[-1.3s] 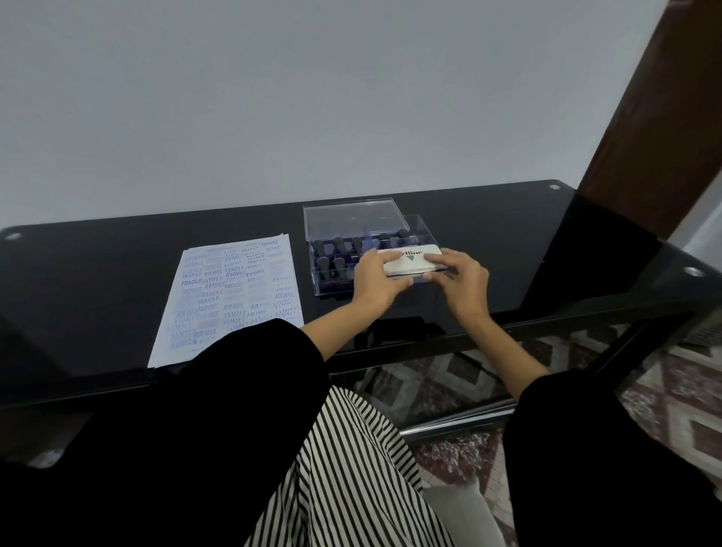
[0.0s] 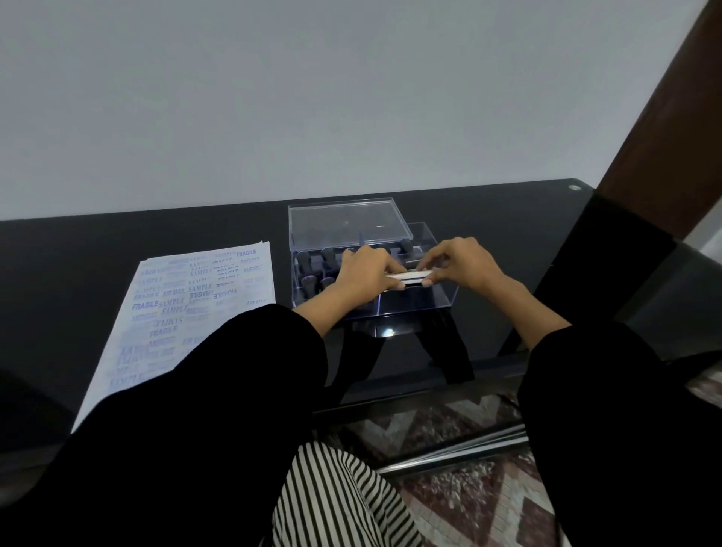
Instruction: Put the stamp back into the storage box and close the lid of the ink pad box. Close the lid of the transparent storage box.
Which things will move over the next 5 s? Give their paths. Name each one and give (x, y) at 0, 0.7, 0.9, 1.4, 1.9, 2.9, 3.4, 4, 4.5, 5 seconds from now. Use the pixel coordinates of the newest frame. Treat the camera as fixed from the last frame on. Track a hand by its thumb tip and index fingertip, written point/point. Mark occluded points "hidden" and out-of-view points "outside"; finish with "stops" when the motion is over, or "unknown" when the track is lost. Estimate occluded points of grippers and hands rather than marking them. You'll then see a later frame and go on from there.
white Artline ink pad: (410, 277) (409, 289) (410, 288) (410, 288) (410, 288) (410, 288) (410, 288) (410, 288) (406, 280) (377, 240)
transparent box lid: (349, 223) (349, 223) (349, 223) (347, 218) (345, 222) (370, 243) (371, 254) (370, 254) (365, 248) (341, 212)
transparent storage box with stamps: (370, 276) (370, 276) (370, 276) (370, 276) (370, 276) (370, 276) (370, 276) (370, 276) (369, 274) (346, 235)
left hand: (403, 281)/(405, 266) (396, 271)/(400, 268) (365, 235)/(375, 233) (308, 203)/(306, 198) (312, 215)/(299, 208) (311, 230)/(318, 227) (315, 248)/(317, 244) (315, 250)/(294, 238) (296, 268)/(281, 236) (281, 229)/(270, 203)
right hand: (422, 285)/(417, 268) (421, 282)/(415, 281) (409, 246)/(411, 252) (388, 197)/(388, 198) (378, 205)/(387, 196) (431, 229)/(429, 211) (428, 241)/(427, 222) (440, 241)/(444, 229) (439, 243)/(435, 230) (407, 208)/(404, 198)

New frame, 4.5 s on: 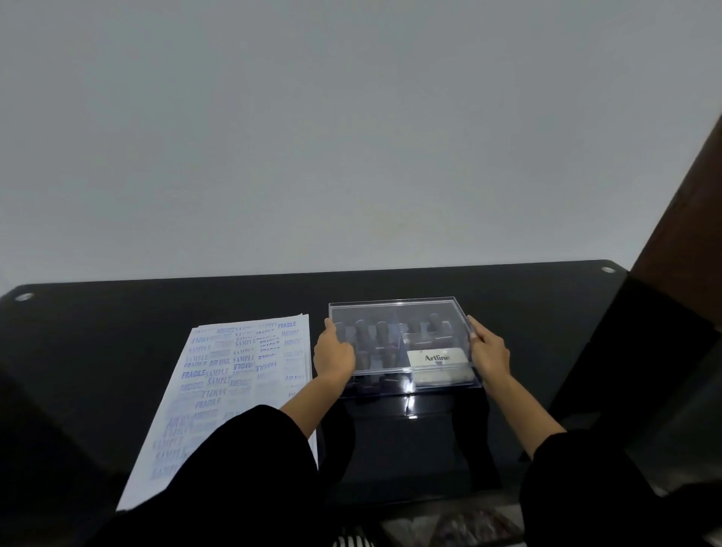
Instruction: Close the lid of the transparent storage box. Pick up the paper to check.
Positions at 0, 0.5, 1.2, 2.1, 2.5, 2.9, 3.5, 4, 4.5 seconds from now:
white Artline ink pad: (440, 364) (411, 319) (394, 289) stops
transparent box lid: (402, 333) (378, 293) (366, 266) stops
transparent storage box with stamps: (404, 355) (382, 314) (369, 284) stops
stack of stamped white papers: (231, 395) (231, 395) (231, 395) (231, 395) (245, 402) (245, 406) (203, 262) (220, 271) (242, 295)
left hand: (334, 347)/(322, 314) (321, 305)/(313, 279) (318, 269)/(315, 260) (257, 316)/(256, 305) (209, 385)/(168, 375) (181, 384)/(187, 377) (126, 274)/(126, 261) (154, 329)/(164, 318) (176, 313)/(180, 306)
right hand: (474, 330)/(469, 315) (440, 290)/(438, 280) (423, 266)/(421, 255) (318, 340)/(317, 328) (285, 378)/(298, 363) (292, 386)/(305, 370) (275, 281)/(274, 269) (283, 330)/(277, 313) (302, 323)/(292, 316)

